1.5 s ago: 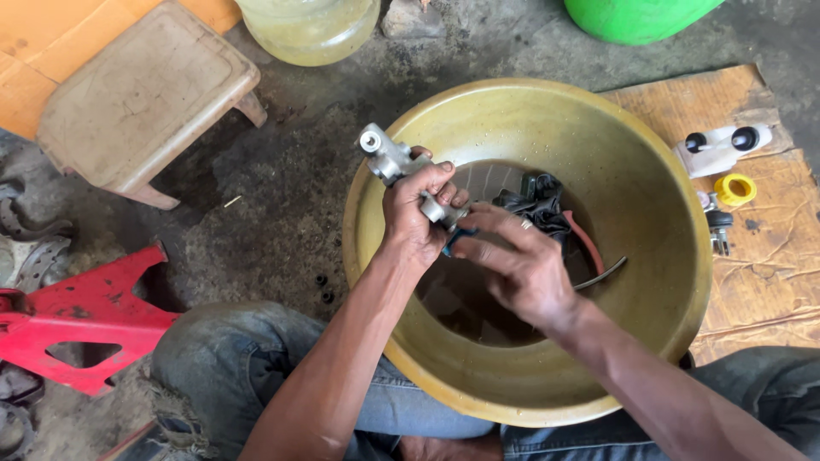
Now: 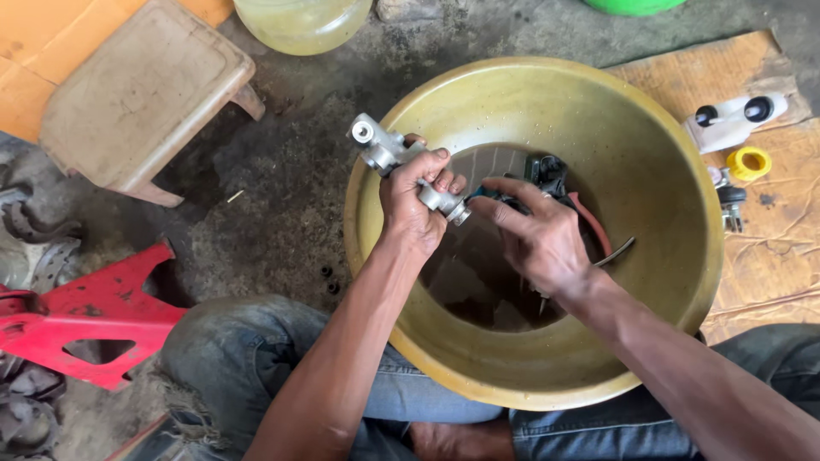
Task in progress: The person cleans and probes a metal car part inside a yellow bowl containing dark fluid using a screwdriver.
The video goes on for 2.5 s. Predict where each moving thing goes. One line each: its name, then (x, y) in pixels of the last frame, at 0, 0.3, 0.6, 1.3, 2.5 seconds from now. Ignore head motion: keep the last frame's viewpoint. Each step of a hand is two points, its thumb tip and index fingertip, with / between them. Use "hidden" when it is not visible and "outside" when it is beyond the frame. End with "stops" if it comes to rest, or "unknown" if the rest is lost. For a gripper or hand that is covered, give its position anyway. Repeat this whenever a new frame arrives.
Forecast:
silver metal brake master cylinder: (405, 169) (404, 167) (403, 168) (412, 169) (425, 152)
blue-handled screwdriver: (487, 196) (466, 211) (464, 223) (497, 210) hidden
left hand: (441, 158)/(420, 144) (439, 160)/(418, 144) (441, 159)/(421, 145) (427, 149)/(425, 139) (453, 164)/(433, 128)
right hand: (508, 245)/(469, 218) (491, 244)/(462, 229) (486, 245)/(461, 231) (520, 216)/(493, 206) (504, 252)/(469, 225)

